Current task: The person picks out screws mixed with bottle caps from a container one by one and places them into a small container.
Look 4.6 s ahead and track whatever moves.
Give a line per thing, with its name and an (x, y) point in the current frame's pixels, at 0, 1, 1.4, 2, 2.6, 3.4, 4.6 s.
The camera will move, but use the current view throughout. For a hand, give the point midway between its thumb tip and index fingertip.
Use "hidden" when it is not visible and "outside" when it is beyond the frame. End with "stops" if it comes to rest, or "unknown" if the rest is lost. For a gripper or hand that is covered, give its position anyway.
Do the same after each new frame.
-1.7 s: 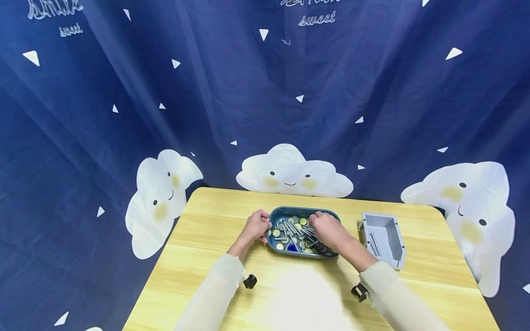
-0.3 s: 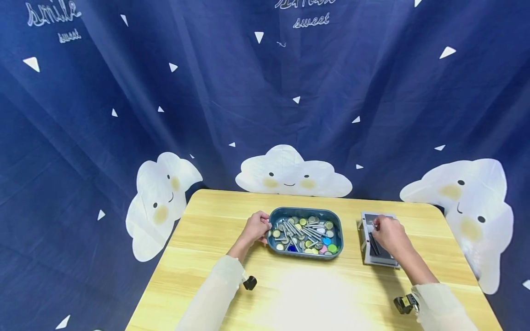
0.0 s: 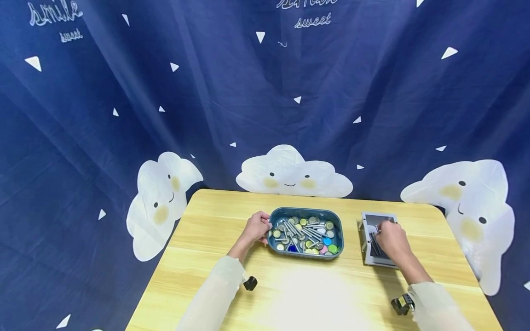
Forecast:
long silver screw: (377, 231) hidden hidden hidden hidden (377, 243) (377, 243)
right hand: (382, 238) (379, 238) (378, 238) (379, 234) (369, 222) (326, 218) (315, 233)

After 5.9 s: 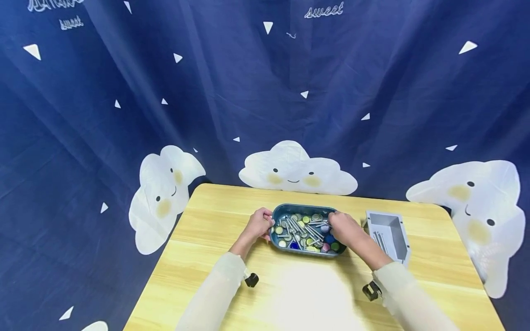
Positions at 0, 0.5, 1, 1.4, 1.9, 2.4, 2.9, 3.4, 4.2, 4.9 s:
long silver screw: (328, 221) (350, 213) (373, 217) (383, 223) hidden hidden hidden hidden hidden hidden
right hand: (333, 228) (354, 217) (377, 221) (388, 234) (383, 236) (382, 236) (383, 236) (381, 225) (336, 214) (318, 227)

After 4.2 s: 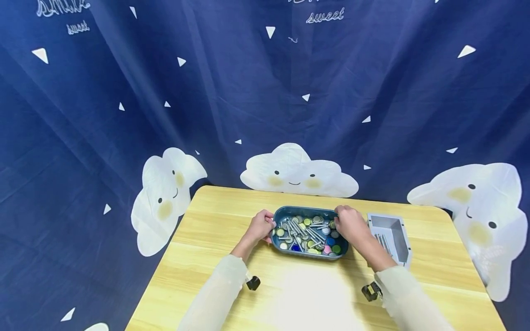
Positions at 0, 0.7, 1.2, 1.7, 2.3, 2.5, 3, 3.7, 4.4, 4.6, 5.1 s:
long silver screw: hidden hidden hidden hidden (318, 224) (323, 226) (343, 225) (375, 224) (377, 234) stops
right hand: (337, 216) (319, 229) (315, 232) (315, 234) (322, 232) (328, 233) (347, 232) (378, 232) (383, 243) stops

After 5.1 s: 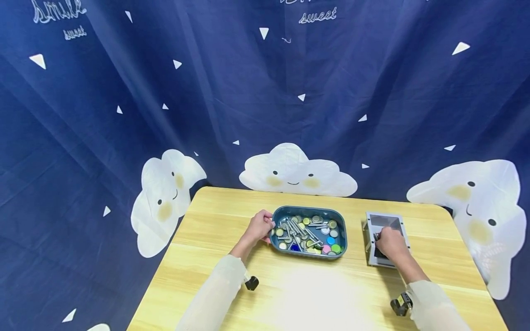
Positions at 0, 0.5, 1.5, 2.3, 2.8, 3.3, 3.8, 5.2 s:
long silver screw: (377, 236) (380, 238) (388, 243) (388, 243) (388, 243) (388, 243) (388, 243) hidden
long silver screw: hidden hidden hidden hidden hidden hidden (313, 224) (362, 216)
right hand: (384, 245) (382, 238) (340, 215) (314, 231) (315, 235) (314, 234) (320, 227) (365, 220)

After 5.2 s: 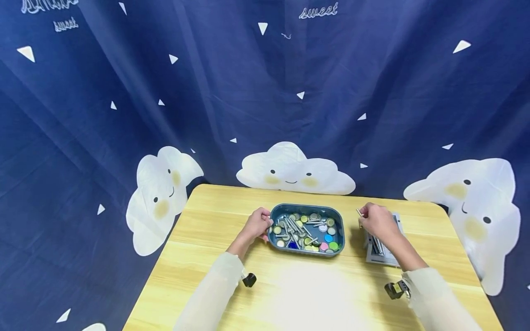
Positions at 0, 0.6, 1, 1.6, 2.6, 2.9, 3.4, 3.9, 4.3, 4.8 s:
long silver screw: (360, 214) (376, 224) (376, 232) (375, 234) hidden hidden hidden hidden hidden hidden
long silver screw: (311, 242) (311, 242) (311, 242) (311, 242) (311, 242) (311, 242) (311, 242) (312, 238) (313, 235) (313, 231)
right hand: (363, 218) (382, 232) (382, 240) (382, 241) (366, 218) (344, 215) (314, 233) (308, 241) (311, 242) (317, 235)

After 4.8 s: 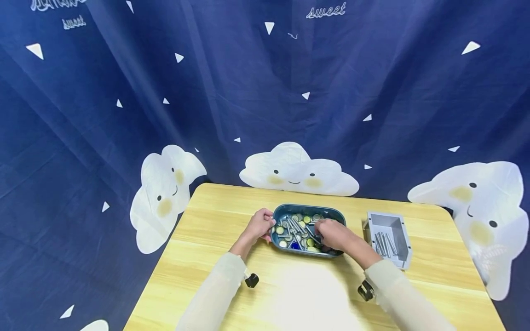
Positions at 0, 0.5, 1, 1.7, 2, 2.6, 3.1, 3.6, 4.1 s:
long silver screw: (316, 232) (341, 225) (374, 224) (378, 235) hidden hidden hidden hidden hidden
right hand: (320, 236) (341, 227) (377, 228) (384, 243) (385, 242) (357, 217) (318, 234) (317, 240) (318, 239)

